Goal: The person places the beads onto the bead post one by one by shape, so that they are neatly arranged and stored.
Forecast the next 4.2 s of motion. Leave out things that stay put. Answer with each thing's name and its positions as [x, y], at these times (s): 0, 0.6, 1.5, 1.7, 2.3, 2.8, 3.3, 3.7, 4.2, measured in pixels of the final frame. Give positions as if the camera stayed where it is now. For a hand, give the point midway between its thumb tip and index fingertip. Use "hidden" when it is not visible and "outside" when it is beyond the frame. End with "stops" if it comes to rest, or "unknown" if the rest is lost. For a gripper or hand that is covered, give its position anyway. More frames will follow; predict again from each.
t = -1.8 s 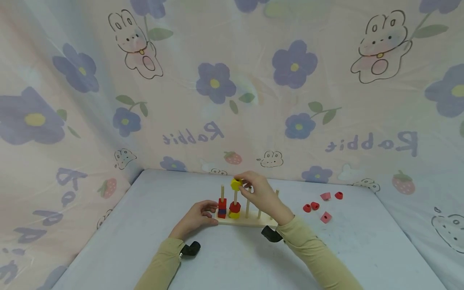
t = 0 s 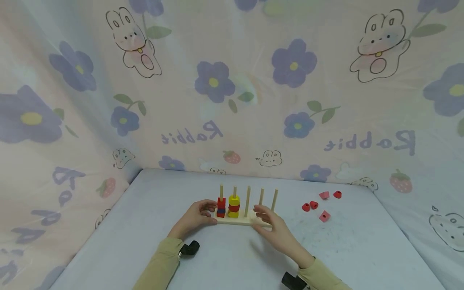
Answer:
pink bead: [325, 216] [325, 216] [324, 216] [324, 216] [325, 216] [324, 214] [319, 200] [307, 185] [281, 177]
right hand: [256, 217] [321, 209] [328, 215] [328, 215] [328, 217] [328, 213] [317, 200] [308, 188] [282, 179]

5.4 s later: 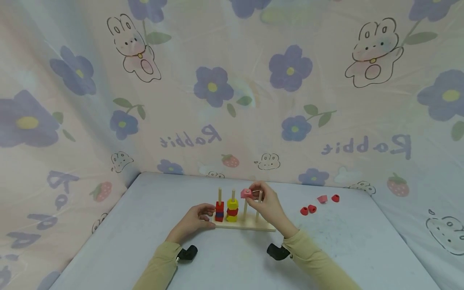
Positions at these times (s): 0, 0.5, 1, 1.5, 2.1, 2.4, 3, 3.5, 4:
pink bead: [246, 193] [245, 210] [244, 218] stops
right hand: [250, 195] [249, 211] [250, 217] [260, 219] [311, 202] [327, 196] stops

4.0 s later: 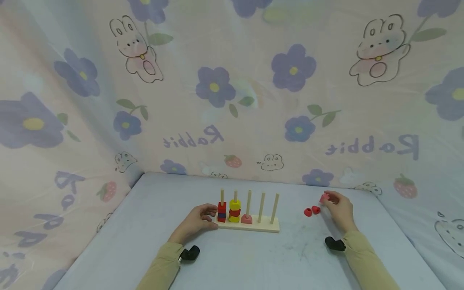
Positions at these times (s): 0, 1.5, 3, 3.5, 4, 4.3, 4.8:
pink bead: [325, 197] [251, 185] [248, 214] stops
right hand: [327, 196] [253, 185] [267, 219] [303, 213] [312, 209] [310, 211] [308, 214]

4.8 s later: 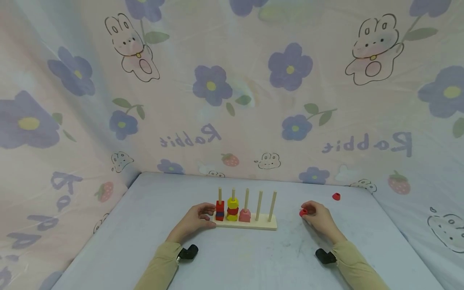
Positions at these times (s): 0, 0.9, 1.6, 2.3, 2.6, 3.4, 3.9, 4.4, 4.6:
red bead: [303, 213] [281, 187] [261, 190] [257, 217] stops
right hand: [306, 212] [284, 189] [263, 191] [260, 218] [263, 218] [315, 201] [320, 203] stops

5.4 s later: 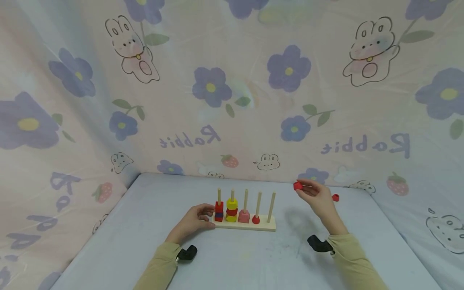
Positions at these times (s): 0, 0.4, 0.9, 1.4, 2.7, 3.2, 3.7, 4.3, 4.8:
red bead: [298, 186] [281, 184] [265, 188] [260, 193] [257, 215] stops
red bead: [336, 197] [336, 197] [336, 197] [336, 197] [336, 197] [336, 197] [336, 197] [335, 197] [323, 204]
right hand: [300, 187] [284, 185] [268, 189] [262, 195] [261, 217] [299, 204] [337, 196] [339, 197] [328, 203]

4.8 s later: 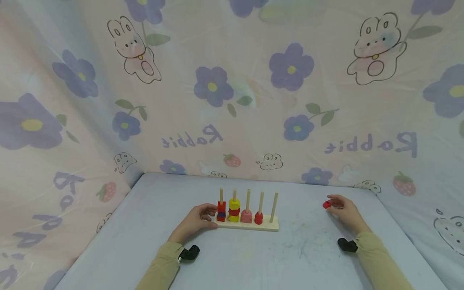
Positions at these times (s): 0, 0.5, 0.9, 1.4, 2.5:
red bead: [327, 205] [323, 207] [310, 187] [275, 185] [260, 210]
right hand: [332, 203] [325, 206] [312, 189] [278, 187] [263, 208]

